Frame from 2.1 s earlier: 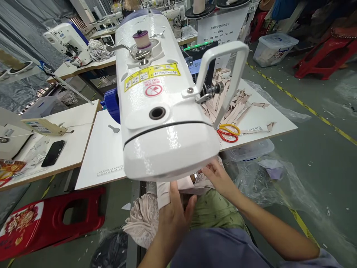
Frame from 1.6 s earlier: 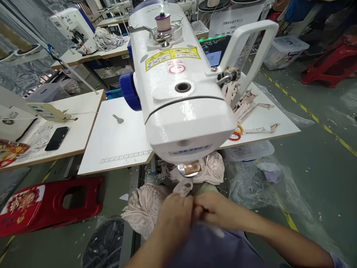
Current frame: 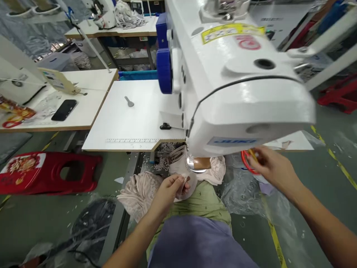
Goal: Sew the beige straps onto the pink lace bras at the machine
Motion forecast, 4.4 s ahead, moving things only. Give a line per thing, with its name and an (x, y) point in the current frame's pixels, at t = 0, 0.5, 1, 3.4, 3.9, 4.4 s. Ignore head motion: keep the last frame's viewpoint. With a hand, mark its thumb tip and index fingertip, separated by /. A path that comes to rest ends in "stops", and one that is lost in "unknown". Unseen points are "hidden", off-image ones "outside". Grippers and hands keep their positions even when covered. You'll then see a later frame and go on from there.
red and yellow scissors: (248, 159) (206, 194) (199, 197) hidden hidden (268, 125)
pink lace bra: (185, 182) (184, 185) (179, 185) (174, 175) (173, 175) (185, 175)
left hand: (187, 175)/(187, 185) (189, 179)/(188, 191) (187, 177)/(185, 189) (198, 183)/(195, 165) (197, 183)/(196, 166) (194, 184)/(191, 162)
right hand: (244, 159)/(242, 152) (215, 199)/(207, 189) (211, 207)/(202, 192) unknown

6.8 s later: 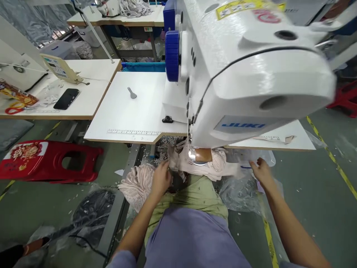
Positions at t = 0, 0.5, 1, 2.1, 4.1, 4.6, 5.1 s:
pink lace bra: (201, 168) (149, 189) (157, 178) hidden hidden hidden hidden
pink lace bra: hidden hidden (236, 200) (241, 191) (205, 188) (206, 188) (211, 183)
left hand: (163, 169)/(168, 164) (147, 194)/(143, 210) (221, 170)/(217, 174) (237, 200)/(228, 208) (204, 163)/(210, 158) (204, 162)/(209, 158) (202, 163)/(208, 161)
right hand: (248, 157)/(251, 157) (171, 203)/(166, 188) (227, 146)/(235, 151) (251, 157)/(236, 145) unknown

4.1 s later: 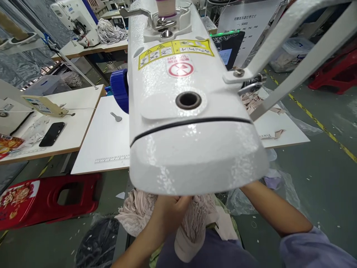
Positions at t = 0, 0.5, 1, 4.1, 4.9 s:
pink lace bra: (196, 220) (197, 219) (202, 211) (194, 201) (192, 198)
left hand: (192, 188)/(198, 180) (190, 187)/(197, 179) (189, 188)/(196, 183) (171, 177)/(173, 179) (175, 173)/(169, 171)

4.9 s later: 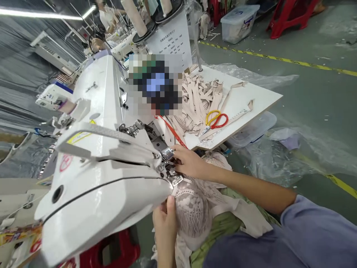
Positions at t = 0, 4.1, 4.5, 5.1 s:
pink lace bra: (194, 210) hidden (206, 223) (203, 234)

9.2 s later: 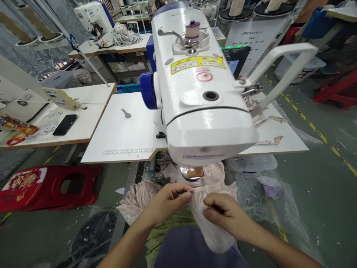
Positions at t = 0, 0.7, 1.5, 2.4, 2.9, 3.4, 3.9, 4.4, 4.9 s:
red and yellow scissors: hidden hidden hidden (247, 142) (239, 202) (194, 204) (196, 208) (198, 202) (243, 148)
pink lace bra: (211, 212) (187, 204) (193, 206) (200, 207) (193, 208) (188, 208) (190, 208) (188, 204) (197, 204)
left hand: (190, 191)/(193, 196) (173, 183)/(175, 188) (179, 185)/(183, 192) (184, 183)/(181, 195) (177, 181)/(181, 186) (181, 189)/(182, 197) (180, 185)/(181, 194) (176, 182)/(177, 191) (170, 182)/(175, 178)
right hand: (201, 206)/(208, 215) (177, 191)/(176, 192) (184, 185)/(181, 183) (241, 138)/(235, 132) (245, 202)/(237, 189) (203, 205)/(197, 195) (206, 215)/(198, 199) (210, 205)/(202, 196) (231, 146)/(229, 145)

